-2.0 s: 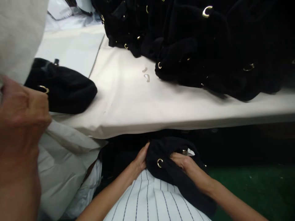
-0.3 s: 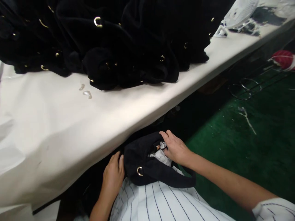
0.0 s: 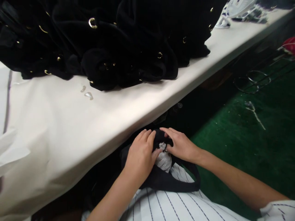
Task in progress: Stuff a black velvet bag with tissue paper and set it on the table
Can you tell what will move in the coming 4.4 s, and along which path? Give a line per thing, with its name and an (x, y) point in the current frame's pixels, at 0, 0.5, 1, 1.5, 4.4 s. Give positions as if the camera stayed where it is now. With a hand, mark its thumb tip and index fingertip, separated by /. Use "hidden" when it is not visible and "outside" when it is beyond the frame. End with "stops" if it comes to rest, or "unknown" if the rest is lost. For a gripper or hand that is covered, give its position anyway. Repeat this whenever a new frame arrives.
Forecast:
black velvet bag stuffed with tissue paper: (157, 165) (158, 158) (158, 155) (157, 157) (160, 160)
left hand: (158, 149)/(154, 134) (156, 144)/(159, 136) (148, 144)/(155, 135) (149, 141)/(154, 139) (156, 141)/(158, 136)
right hand: (170, 144)/(160, 129) (176, 141)/(164, 131) (168, 133)/(164, 133) (165, 134)/(163, 136) (166, 140)/(162, 141)

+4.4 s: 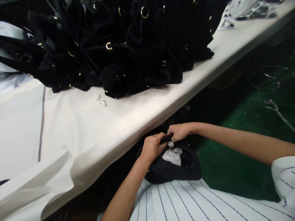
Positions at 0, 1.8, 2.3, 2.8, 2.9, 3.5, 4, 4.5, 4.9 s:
black velvet bag stuffed with tissue paper: (171, 162) (172, 155) (166, 147) (160, 139) (162, 156) (165, 157) (168, 156) (168, 154) (169, 153)
right hand: (175, 141)/(172, 143) (172, 135)/(172, 134) unknown

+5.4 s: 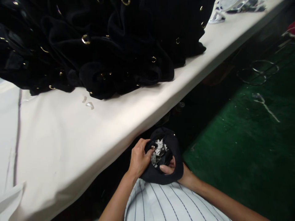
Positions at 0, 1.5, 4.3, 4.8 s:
black velvet bag stuffed with tissue paper: (162, 157) (166, 147) (164, 147) (162, 147)
left hand: (151, 148)/(152, 142) (159, 147)/(154, 151) (154, 152)/(152, 153) (156, 152)/(154, 154)
right hand: (161, 167)/(160, 154) (164, 143)/(165, 138) (164, 147)/(167, 144) unknown

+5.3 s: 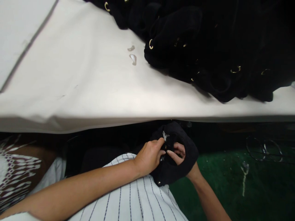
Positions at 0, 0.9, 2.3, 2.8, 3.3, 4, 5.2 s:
black velvet bag stuffed with tissue paper: (173, 153) (168, 154) (177, 159) (185, 167) (178, 170) (171, 170) (165, 163)
left hand: (163, 150)/(162, 150) (167, 141)/(160, 139) (169, 151)/(170, 144) (168, 154)/(182, 153) (171, 183)/(180, 175) (167, 175)/(161, 179) (151, 144)/(152, 129)

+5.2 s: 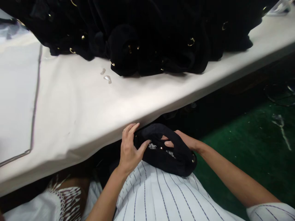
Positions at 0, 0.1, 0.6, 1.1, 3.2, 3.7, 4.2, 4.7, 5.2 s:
black velvet bag stuffed with tissue paper: (165, 149) (165, 151) (156, 150) (159, 146) (129, 99) (111, 97) (119, 90) (90, 64) (68, 51)
left hand: (148, 139)/(144, 127) (151, 139)/(146, 126) (138, 144)/(138, 143) (139, 141)/(139, 135) (4, 128)/(19, 117) (43, 102)/(58, 88) (63, 81)/(82, 89) (75, 77)/(70, 72) (85, 80)/(82, 76)

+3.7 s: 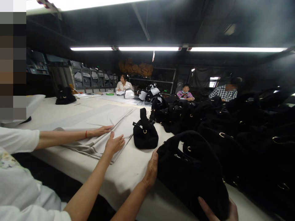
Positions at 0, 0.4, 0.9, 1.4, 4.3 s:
black velvet bag stuffed with tissue paper: (191, 179) (189, 172) (177, 142) (168, 129) hidden
left hand: (155, 152)/(160, 146) (160, 142)/(162, 151) (165, 143)/(160, 137) (167, 146)/(163, 141) (143, 129)/(140, 134)

